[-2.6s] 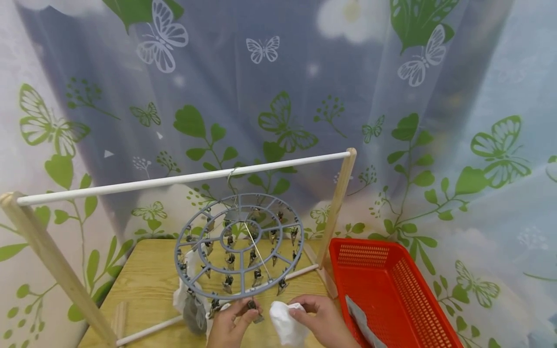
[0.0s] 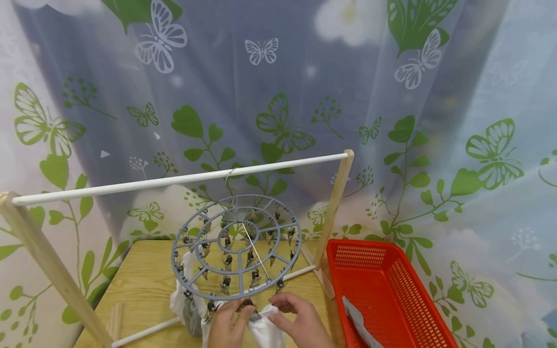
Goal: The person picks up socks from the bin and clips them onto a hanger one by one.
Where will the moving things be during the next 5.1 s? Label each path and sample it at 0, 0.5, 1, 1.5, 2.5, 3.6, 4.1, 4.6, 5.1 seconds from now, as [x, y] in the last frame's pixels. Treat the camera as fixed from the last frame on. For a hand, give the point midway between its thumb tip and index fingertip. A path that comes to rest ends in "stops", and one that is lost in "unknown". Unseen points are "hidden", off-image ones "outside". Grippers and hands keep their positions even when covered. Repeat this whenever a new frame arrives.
white sock: [265, 330] [252, 326] [247, 333] [209, 329] stops
left hand: [255, 295] [244, 287] [235, 302] [268, 299] [274, 284] [267, 288] [263, 290] [267, 294] [262, 295]
right hand: [269, 300] [283, 292] [278, 286] [274, 290] [270, 298] [302, 285] [328, 268] [339, 268] [340, 278]

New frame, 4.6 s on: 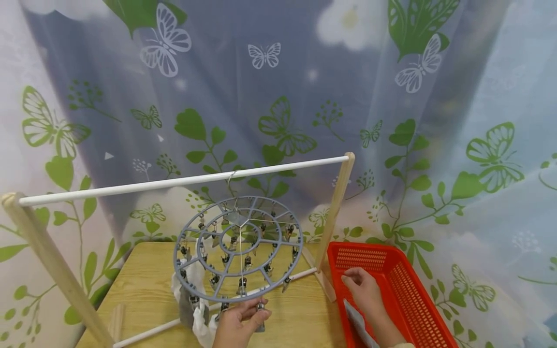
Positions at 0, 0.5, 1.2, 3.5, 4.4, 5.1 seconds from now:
gray sock: [359, 326] [359, 326] [359, 326] [358, 323] [357, 322] [345, 297]
right hand: [340, 270] [341, 281] [341, 286] [348, 298] [340, 290] [331, 270]

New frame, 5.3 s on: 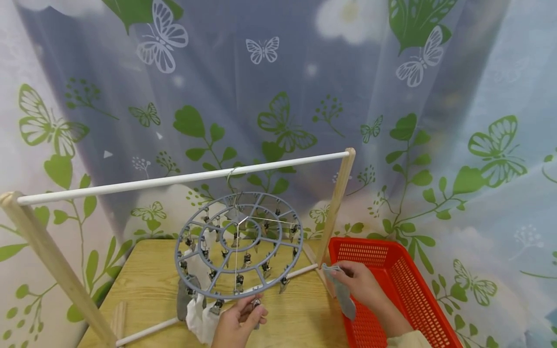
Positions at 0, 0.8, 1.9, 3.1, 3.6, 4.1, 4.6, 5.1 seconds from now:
gray sock: [343, 294] [309, 318] [297, 333] [276, 332] [279, 334] [277, 333] [276, 333] [270, 332]
right hand: [327, 265] [308, 285] [283, 309] [271, 305] [271, 306] [268, 300] [271, 302] [271, 304]

